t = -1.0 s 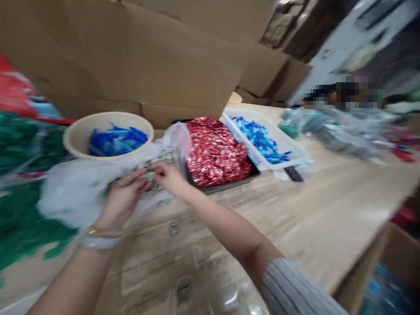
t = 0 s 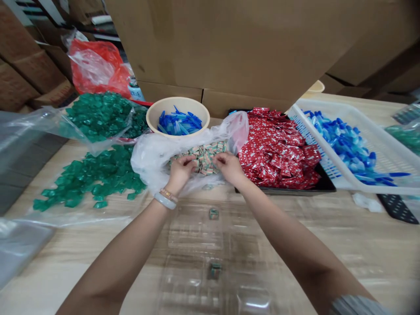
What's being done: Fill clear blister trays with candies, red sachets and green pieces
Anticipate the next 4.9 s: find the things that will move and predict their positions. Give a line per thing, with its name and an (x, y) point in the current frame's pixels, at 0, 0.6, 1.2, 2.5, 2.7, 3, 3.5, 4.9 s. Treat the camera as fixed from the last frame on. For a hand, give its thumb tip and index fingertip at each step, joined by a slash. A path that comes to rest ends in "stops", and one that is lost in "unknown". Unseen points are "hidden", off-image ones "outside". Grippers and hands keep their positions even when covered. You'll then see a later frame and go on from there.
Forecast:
small stack of green-and-beige candies: (196, 162) (205, 161) (202, 159) (204, 159) (211, 165) (220, 200) outside outside
left hand: (200, 162)/(199, 158) (208, 163)/(208, 160) (205, 161)/(206, 158) (211, 159)/(211, 156) (214, 163)/(213, 159) (219, 207)/(219, 195) outside/(211, 301) outside
right hand: (211, 161)/(210, 162) (208, 160)/(207, 160) (206, 156)/(206, 156) (207, 156)/(206, 156) (210, 161)/(209, 158) (220, 201)/(213, 192) outside outside

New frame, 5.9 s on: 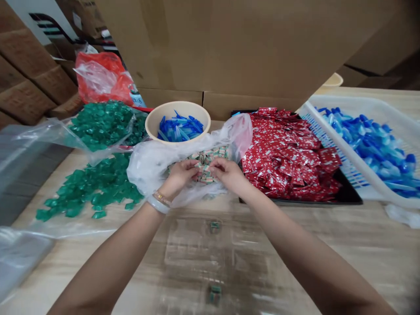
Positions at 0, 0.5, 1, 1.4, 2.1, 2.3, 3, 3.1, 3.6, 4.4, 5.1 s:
small stack of green-and-beige candies: (199, 166) (205, 167) (202, 168) (197, 172) (206, 168) (206, 168) (210, 168) (207, 170) (280, 218) (269, 214) (268, 212)
left hand: (203, 168)/(203, 165) (206, 170)/(208, 167) (205, 169)/(203, 169) (199, 172)/(198, 173) (204, 170)/(205, 166) (205, 172)/(206, 169) (209, 170)/(210, 167) (209, 171)/(210, 168) (279, 226)/(278, 216) (274, 236)/(272, 222) (280, 238)/(279, 218)
right hand: (211, 168)/(209, 170) (211, 169)/(210, 172) (212, 175)/(207, 174) (212, 178)/(211, 178) (205, 169)/(210, 169) (209, 171)/(210, 169) (210, 170)/(211, 167) (211, 172)/(209, 167) (287, 226)/(283, 222) (280, 220)/(272, 213) (280, 220)/(273, 212)

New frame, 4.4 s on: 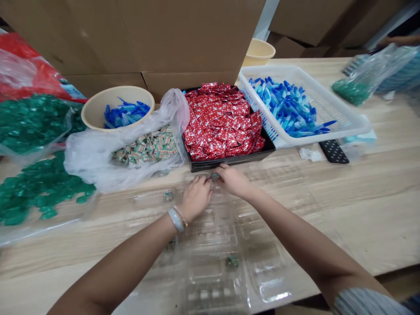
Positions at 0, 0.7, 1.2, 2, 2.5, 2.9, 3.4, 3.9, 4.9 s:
small stack of green-and-beige candies: hidden hidden hidden (144, 150) (147, 149) (146, 149) (141, 152) (138, 145) (140, 142)
left hand: (212, 191)/(213, 181) (217, 191)/(217, 177) (162, 153)/(162, 149) (149, 154)/(153, 152) (150, 152)/(152, 147) (150, 152)/(150, 149) (148, 151)/(147, 150) (143, 146)/(144, 143) (144, 144)/(144, 140)
right hand: (219, 178)/(214, 175) (219, 178)/(216, 174) (168, 144)/(174, 147) (162, 143)/(161, 145) (154, 148)/(152, 148) (154, 148)/(151, 146) (155, 140)/(154, 142) (139, 144)/(147, 145) (144, 144)/(151, 144)

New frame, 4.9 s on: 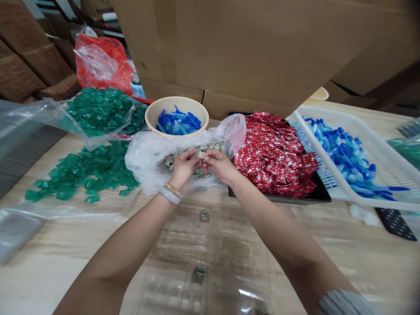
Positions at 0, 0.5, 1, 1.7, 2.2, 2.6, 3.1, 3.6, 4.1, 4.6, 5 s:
small stack of green-and-beige candies: (201, 155) (208, 162) (260, 217) (302, 221) (313, 209) (293, 204) (303, 210) (298, 209) stops
left hand: (201, 156)/(200, 152) (218, 165)/(215, 160) (279, 227)/(273, 221) (331, 234)/(324, 226) (315, 222)/(317, 217) (308, 223)/(309, 221) (313, 233)/(313, 219) (198, 161)/(196, 161) (203, 162)/(204, 161) (205, 162)/(206, 160) (207, 160)/(213, 159)
right hand: (203, 157)/(207, 158) (215, 164)/(215, 167) (278, 226)/(271, 221) (328, 230)/(322, 223) (327, 217)/(323, 214) (307, 211)/(300, 205) (314, 216)/(307, 213) (218, 158)/(216, 161) (212, 158)/(209, 155) (216, 156)/(209, 156) (220, 155)/(215, 154)

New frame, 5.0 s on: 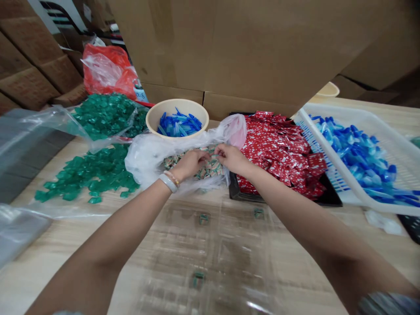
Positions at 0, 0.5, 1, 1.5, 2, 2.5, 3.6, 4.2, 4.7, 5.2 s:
small stack of green-and-beige candies: (208, 158) (207, 163) (197, 163) (204, 160) (203, 160) (202, 154) (327, 258) (318, 261) stops
left hand: (206, 162)/(212, 160) (204, 165)/(208, 164) (197, 165)/(197, 161) (203, 164)/(205, 166) (202, 165)/(205, 163) (208, 160)/(206, 148) (339, 286)/(333, 275) (224, 173)/(221, 168) (197, 157)/(198, 159) (201, 159)/(201, 159)
right hand: (219, 157)/(214, 155) (209, 166)/(209, 165) (207, 174)/(203, 174) (205, 166)/(205, 165) (208, 165)/(205, 163) (208, 159)/(205, 157) (343, 270)/(335, 264) (290, 211)/(290, 218) (203, 150)/(205, 149) (204, 159)/(203, 158)

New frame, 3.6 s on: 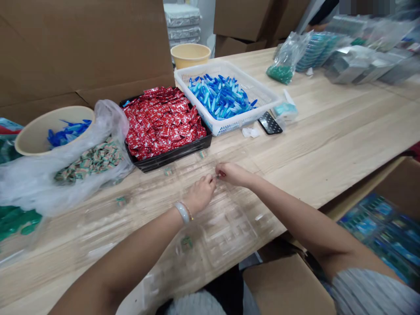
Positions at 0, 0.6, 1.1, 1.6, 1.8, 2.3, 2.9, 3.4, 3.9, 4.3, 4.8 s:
small stack of green-and-beige candies: hidden hidden hidden (82, 158) (84, 155) (85, 153) (75, 161) (80, 162) (77, 162) (83, 158) (94, 150)
left hand: (214, 187)/(215, 184) (102, 160)/(106, 157) (88, 160)/(95, 160) (84, 159)/(85, 160) (83, 155)/(86, 160) (84, 154)/(87, 154) (76, 160)/(78, 158) (82, 163)/(82, 159) (80, 162)/(78, 159) (76, 156)/(83, 155) (89, 151)/(91, 147)
right hand: (221, 177)/(218, 176) (148, 160)/(156, 165) (98, 151)/(104, 149) (88, 158)/(88, 158) (95, 157)/(92, 156) (88, 149)/(91, 150) (104, 167)/(103, 167) (99, 160)/(99, 161) (94, 155)/(96, 157) (87, 153)/(93, 157) (89, 152)/(93, 151)

